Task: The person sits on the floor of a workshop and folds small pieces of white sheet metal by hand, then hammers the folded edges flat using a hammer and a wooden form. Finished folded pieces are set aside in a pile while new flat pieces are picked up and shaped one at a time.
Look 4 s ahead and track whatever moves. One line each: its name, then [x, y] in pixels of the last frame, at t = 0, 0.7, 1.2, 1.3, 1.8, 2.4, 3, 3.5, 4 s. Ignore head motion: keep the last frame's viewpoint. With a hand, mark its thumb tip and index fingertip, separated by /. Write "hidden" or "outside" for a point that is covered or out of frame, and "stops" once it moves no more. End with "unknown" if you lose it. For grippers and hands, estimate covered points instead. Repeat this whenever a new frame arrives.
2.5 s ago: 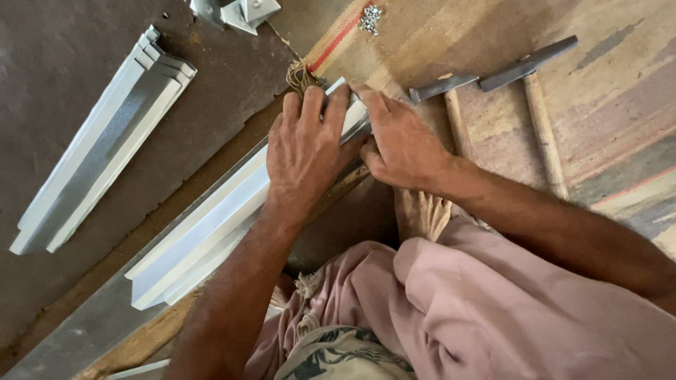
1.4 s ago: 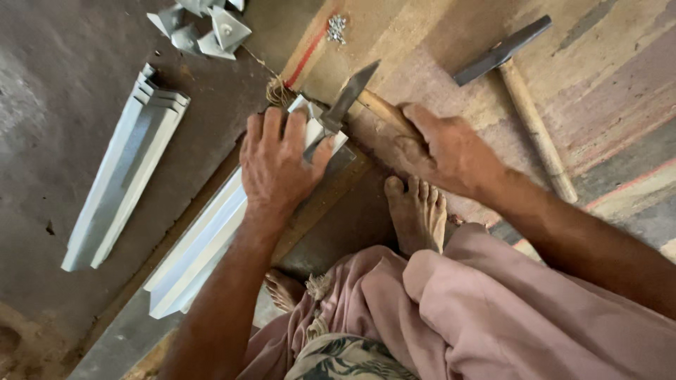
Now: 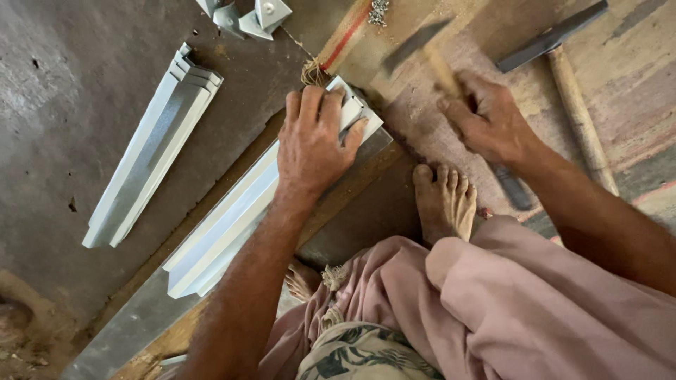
long folded sheet-metal channel: [262, 195] [257, 197] [249, 189] [250, 189] [251, 192] [260, 197] [274, 191] stops
small hammer with metal-tipped handle: [459, 100] [447, 105] [450, 116] [473, 106] [460, 123] stops
folded white metal corner piece: [354, 109] [351, 109] [355, 106] [359, 105] [362, 107] [411, 91] [382, 24] outside outside
folded white metal corner piece: [271, 11] [271, 11] [271, 11] [271, 11] [271, 11] [271, 11] [271, 11] [261, 24] [287, 39]
left hand: [362, 125]/[340, 94] [359, 125]/[340, 93] [368, 128]/[359, 83] [373, 126]/[359, 85] [372, 127]/[367, 90] [361, 143]/[346, 81] [255, 33]/[232, 9] [277, 35]/[266, 35] [296, 61]/[276, 52]
right hand: [439, 110]/[440, 98] [438, 121]/[441, 100] [443, 123]/[441, 110] [453, 117]/[449, 102] [449, 133]/[457, 105] [397, 113]/[390, 68] [370, 56]/[376, 22] [400, 50]/[403, 21] [300, 92]/[291, 7]

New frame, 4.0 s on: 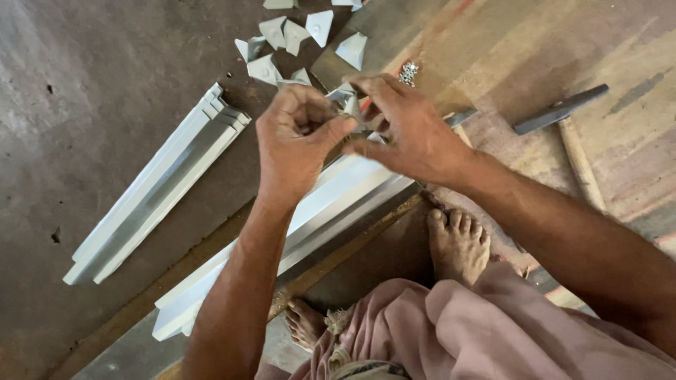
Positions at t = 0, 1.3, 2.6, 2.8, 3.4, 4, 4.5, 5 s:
long folded sheet-metal channel: [296, 232] [296, 232] [278, 236] [278, 235] [276, 236] [276, 231] stops
small hammer with metal-tipped handle: [481, 169] [481, 169] [481, 169] [481, 169] [481, 169] [474, 171] [475, 170] [466, 182]
folded white metal corner piece: [346, 102] [364, 142] [402, 147] [399, 154] [392, 161] stops
left hand: [346, 120]/[326, 110] [354, 149]/[371, 137] [396, 191]/[384, 134] [395, 191]/[387, 142] [394, 185]/[385, 149] [403, 174]/[386, 145] [395, 176]/[381, 151] [394, 176]/[382, 149]
right hand: [347, 147]/[349, 75] [371, 171]/[367, 124] [418, 163]/[399, 124] [420, 167]/[397, 127] [419, 185]/[402, 131] [472, 179]/[489, 158] [461, 168]/[467, 131] [461, 189]/[459, 164]

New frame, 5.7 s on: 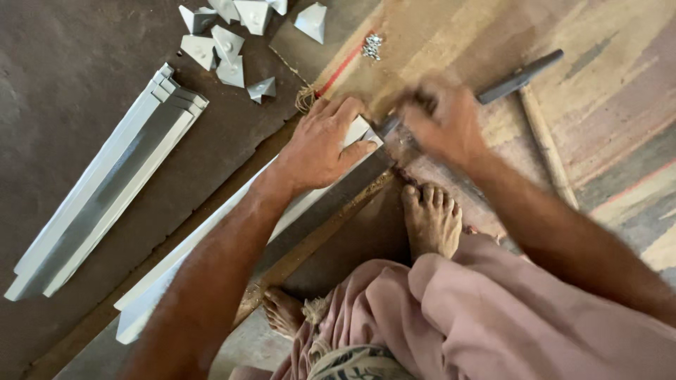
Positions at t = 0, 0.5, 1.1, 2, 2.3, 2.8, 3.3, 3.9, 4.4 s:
long folded sheet-metal channel: [241, 220] [256, 200] [231, 196] [257, 211] [257, 209] [258, 210] [255, 211] [261, 216] [255, 219]
large hammer with wooden handle: [541, 132] [541, 132] [541, 132] [549, 121] [466, 121] [451, 144] [398, 144] [456, 112] [614, 202]
folded white metal corner piece: [361, 133] [344, 115] [314, 82] [354, 111] [353, 108] [357, 105] [356, 105] [364, 101] [364, 99]
left hand: [373, 148]/[366, 115] [357, 115]/[360, 117] [301, 56]/[328, 60] [351, 84]/[366, 97] [345, 83]/[369, 96] [346, 81]/[374, 82] [349, 78]/[372, 83] [357, 76]/[369, 73] [352, 68]/[370, 73]
right hand: [410, 107]/[403, 102] [390, 52]/[393, 43] [358, 122]/[364, 117] [553, 145]/[579, 140] [493, 156]/[500, 168] [466, 147]/[475, 166] [432, 170]/[456, 164] [504, 161]/[484, 188] [536, 174]/[523, 156]

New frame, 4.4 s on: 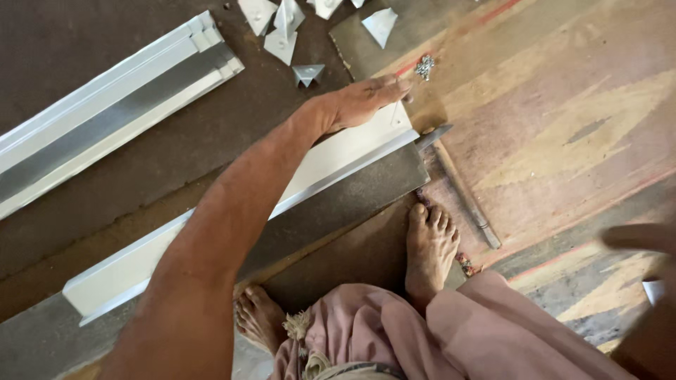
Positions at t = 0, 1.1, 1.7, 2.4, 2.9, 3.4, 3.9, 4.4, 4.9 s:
long folded sheet-metal channel: [254, 209] [269, 236] [266, 235] [281, 225] [319, 306] [308, 258] [308, 253] [302, 250] [301, 255]
large hammer with wooden handle: [655, 259] [571, 168] [569, 182] [569, 182] [569, 182] [569, 182] [569, 182] [522, 209] outside
folded white metal corner piece: [398, 116] [412, 137] [388, 134] [391, 143] [419, 230] [418, 187] [417, 175] stops
left hand: [405, 86]/[405, 94] [413, 166]/[445, 131] [381, 170]/[409, 132] [382, 185]/[406, 135] [408, 256]/[434, 201] [421, 209]/[431, 170] [409, 196]/[420, 158] [409, 191]/[422, 153] [414, 191]/[422, 147]
right hand: [559, 222]/[549, 204] [538, 142]/[559, 129] [427, 77]/[433, 73] [415, 178]/[417, 174] [440, 213]/[407, 218] [433, 184]/[408, 194] [455, 172]/[462, 169] [507, 232]/[509, 240] [419, 222]/[422, 205]

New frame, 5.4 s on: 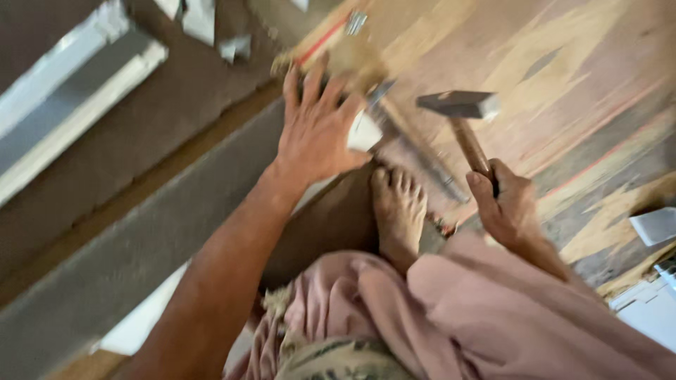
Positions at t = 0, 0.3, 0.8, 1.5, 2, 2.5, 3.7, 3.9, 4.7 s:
long folded sheet-metal channel: [248, 232] [258, 228] [256, 231] [252, 230] [245, 236] [239, 237] [185, 221] stops
small hammer with metal-tipped handle: [412, 142] [412, 142] [412, 142] [412, 142] [412, 142] [412, 142] [405, 147] [416, 131] [423, 122]
large hammer with wooden handle: [472, 148] [428, 166] [437, 155] [547, 169] [552, 211] [431, 153] [476, 133] stops
folded white metal corner piece: [364, 131] [366, 134] [367, 131] [366, 132] [366, 130] [362, 131] [305, 123] stops
left hand: [362, 155]/[361, 102] [362, 155]/[360, 105] [364, 152]/[365, 104] [362, 157]/[358, 104] [362, 155]/[357, 104] [361, 157]/[357, 103] [298, 162]/[292, 103] stops
right hand: [468, 181]/[476, 189] [441, 191]/[458, 185] [453, 181]/[466, 180] [492, 205]/[490, 206] [472, 188]/[467, 179] [450, 172]/[460, 165] [431, 168]/[412, 121] [426, 155]/[420, 116] [426, 148]/[431, 105]

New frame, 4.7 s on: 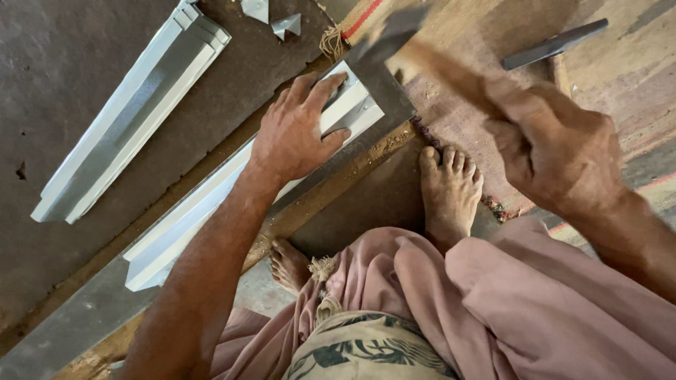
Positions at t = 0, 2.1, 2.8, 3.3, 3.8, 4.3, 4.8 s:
small hammer with metal-tipped handle: [470, 87] [480, 139] stops
red-and-white metal corner piece: hidden outside outside outside outside outside [471, 73]
right hand: [473, 116]/[478, 66] outside outside [478, 81]/[484, 59] [503, 101]/[528, 96] [504, 79]/[527, 26] [452, 108]/[446, 55]

